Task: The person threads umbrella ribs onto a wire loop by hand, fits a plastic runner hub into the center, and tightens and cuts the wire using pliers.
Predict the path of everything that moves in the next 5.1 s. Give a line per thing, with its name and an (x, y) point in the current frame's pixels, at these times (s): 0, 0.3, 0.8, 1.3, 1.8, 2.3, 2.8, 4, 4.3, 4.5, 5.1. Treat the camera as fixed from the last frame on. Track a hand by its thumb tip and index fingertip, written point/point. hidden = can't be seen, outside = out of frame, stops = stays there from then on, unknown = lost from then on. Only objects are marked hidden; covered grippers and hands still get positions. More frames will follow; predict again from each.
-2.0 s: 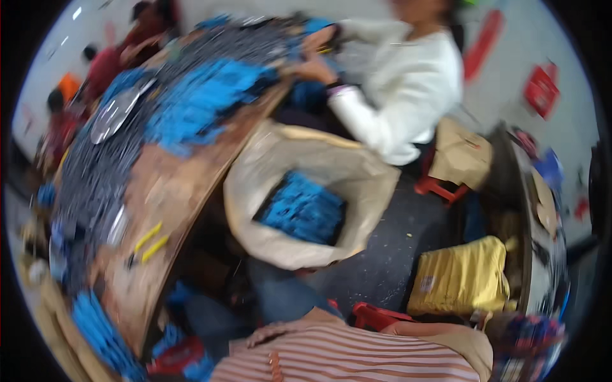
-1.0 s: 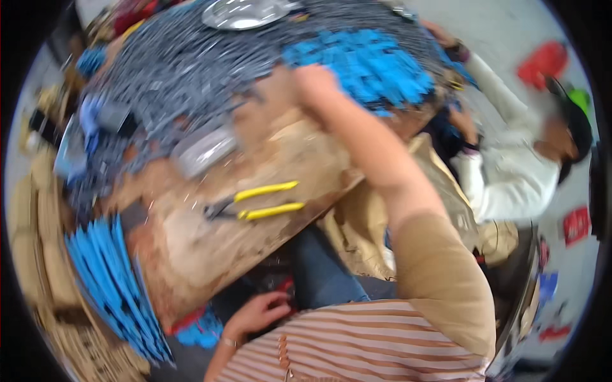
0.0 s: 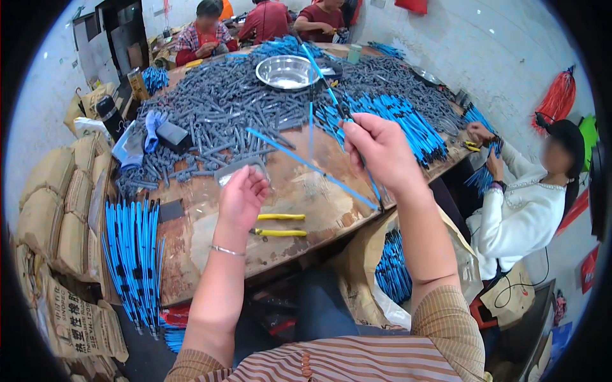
bundle of blue umbrella ribs: (342, 119) (295, 214) (256, 246) (288, 209) (284, 210) (290, 218) (290, 218) (285, 214) (281, 209) (290, 212) (292, 217)
left hand: (245, 165)/(255, 164) (271, 192)/(277, 191) (240, 233)/(249, 228) (275, 188)/(284, 184) (274, 185)/(281, 182) (278, 182)/(285, 180) (269, 176)/(279, 173) (269, 188)/(276, 187) (274, 190)/(281, 187) (280, 188)/(288, 183) (270, 185)/(277, 178)
right hand: (344, 129)/(340, 128) (306, 214)/(310, 217) (285, 231)/(280, 213) (343, 137)/(343, 133) (339, 134)/(342, 133) (361, 113)/(358, 101) (315, 199)/(318, 203) (325, 188)/(328, 183) (335, 142)/(341, 140) (333, 132)/(339, 129) (320, 207)/(323, 203)

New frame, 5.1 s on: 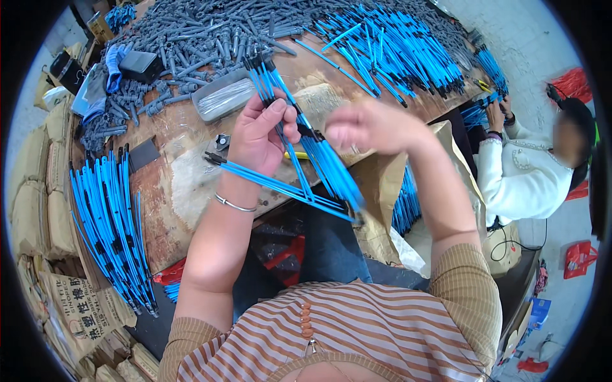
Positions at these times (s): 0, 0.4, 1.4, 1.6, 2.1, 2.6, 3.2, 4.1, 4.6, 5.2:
bundle of blue umbrella ribs: (301, 143) (291, 134) (289, 131) (289, 121) (312, 128) (300, 139) (288, 131) (295, 137) (297, 136) (322, 162)
left hand: (269, 102)/(280, 92) (279, 106)/(287, 96) (260, 98)/(265, 87) (255, 106)/(264, 91) (292, 116)/(301, 105) (276, 100)/(283, 93) (264, 102)/(269, 95) (264, 98)/(274, 92) (269, 104)/(279, 96) (318, 125)/(324, 114)
right hand: (335, 129)/(335, 124) (342, 54)/(349, 50) (380, 61)/(378, 61) (428, 35)/(431, 35) (423, 19)/(432, 18) (392, 11)/(388, 2) (319, 72)/(316, 56) (362, 101)/(354, 84) (321, 69)/(331, 71) (451, 135)/(442, 118)

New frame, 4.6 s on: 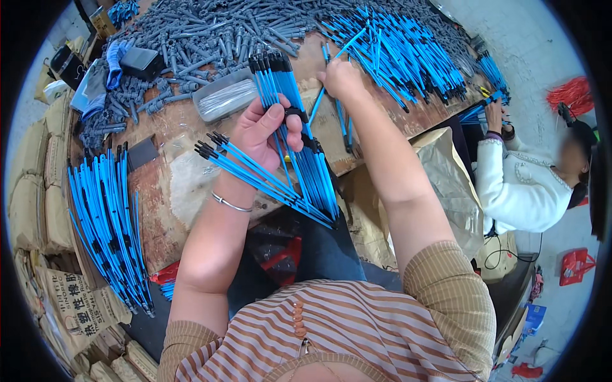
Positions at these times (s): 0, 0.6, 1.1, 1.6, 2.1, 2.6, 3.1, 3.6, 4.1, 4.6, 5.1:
bundle of blue umbrella ribs: (298, 141) (322, 168) (288, 239) (258, 240) (230, 227) (239, 248) (225, 234) (226, 247) (226, 235) (225, 237) (225, 243)
left hand: (271, 107)/(281, 100) (320, 131)/(327, 120) (285, 235)/(286, 215) (265, 243)/(264, 226) (239, 222)/(238, 211) (246, 244)/(247, 230) (227, 226)/(233, 216) (237, 240)/(239, 228) (233, 232)/(235, 221) (231, 230)/(231, 219) (229, 235)/(227, 221)
right hand: (323, 72)/(333, 73) (453, 145)/(446, 129) (336, 235)/(327, 232) (297, 240)/(286, 235) (300, 179)/(288, 166) (236, 193)/(218, 164) (244, 165)/(236, 140) (220, 227)/(213, 209) (229, 89)/(231, 83) (220, 84)/(221, 81) (254, 336)/(255, 331)

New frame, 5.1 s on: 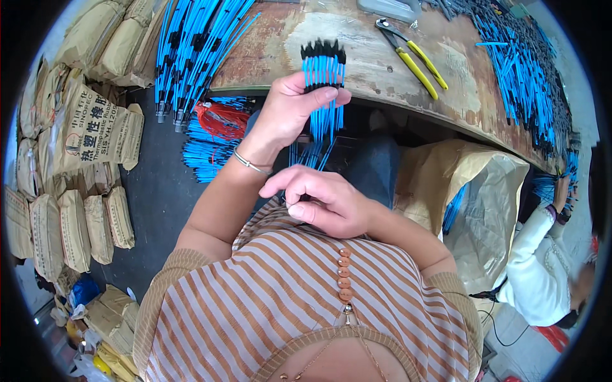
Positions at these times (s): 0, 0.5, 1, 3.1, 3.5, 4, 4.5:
thin metal wire: hidden (363, 63) (367, 58) (357, 48) (355, 47) (354, 48) (354, 54)
right hand: (299, 192)/(302, 189) (380, 79)/(376, 66) (387, 71)/(379, 57) (376, 64)/(365, 48) (378, 58)/(364, 45) (376, 59)/(363, 48) (377, 62)/(364, 51)

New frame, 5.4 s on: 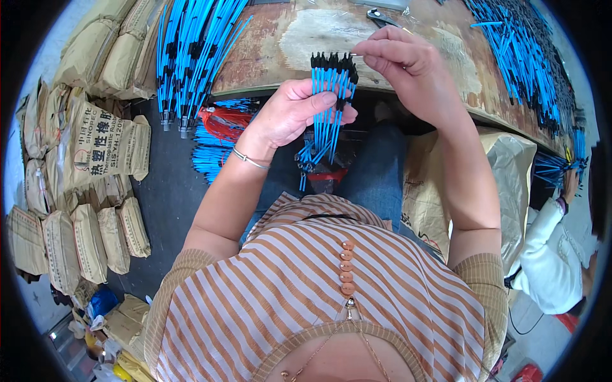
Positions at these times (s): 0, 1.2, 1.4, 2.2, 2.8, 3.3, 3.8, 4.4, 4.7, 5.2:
thin metal wire: (348, 53) (334, 55) (332, 54) (319, 93) stops
thin metal wire: hidden hidden hidden hidden hidden (388, 77) (376, 64) (370, 62) (365, 60) (357, 59)
left hand: (333, 93)/(349, 92) (340, 104)/(350, 94) stops
right hand: (370, 56)/(360, 48) (374, 58)/(347, 48) (374, 60)/(345, 49) outside (387, 67)/(382, 64) (402, 77)/(399, 65) (398, 82)/(386, 63) (396, 80)/(382, 61) (386, 74)/(377, 60) (381, 71)/(371, 57)

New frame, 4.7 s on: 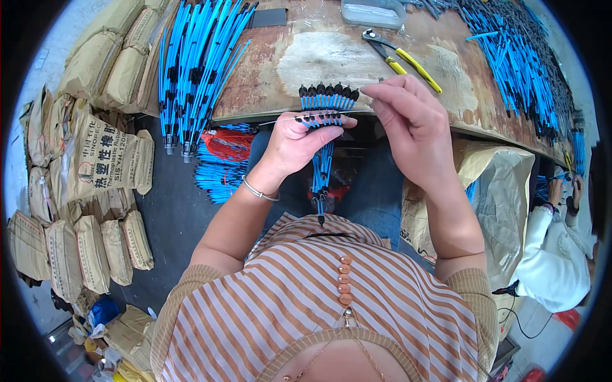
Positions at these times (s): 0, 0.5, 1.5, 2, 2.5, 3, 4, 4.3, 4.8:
thin metal wire: (316, 117) (314, 116) (312, 118) (310, 118) (312, 119) (308, 121) (310, 122) (318, 117) (314, 101)
thin metal wire: (358, 90) (350, 89) (347, 96) (344, 96) (337, 97) (327, 99) (312, 98) (325, 90) (326, 78)
right hand: (379, 102)/(369, 89) (374, 100)/(364, 87) (373, 103)/(361, 93) (372, 104)/(359, 90) (364, 112)/(348, 90) (363, 113)/(335, 90) (346, 112)/(332, 92) (381, 96)/(378, 80) (355, 107)/(351, 89)

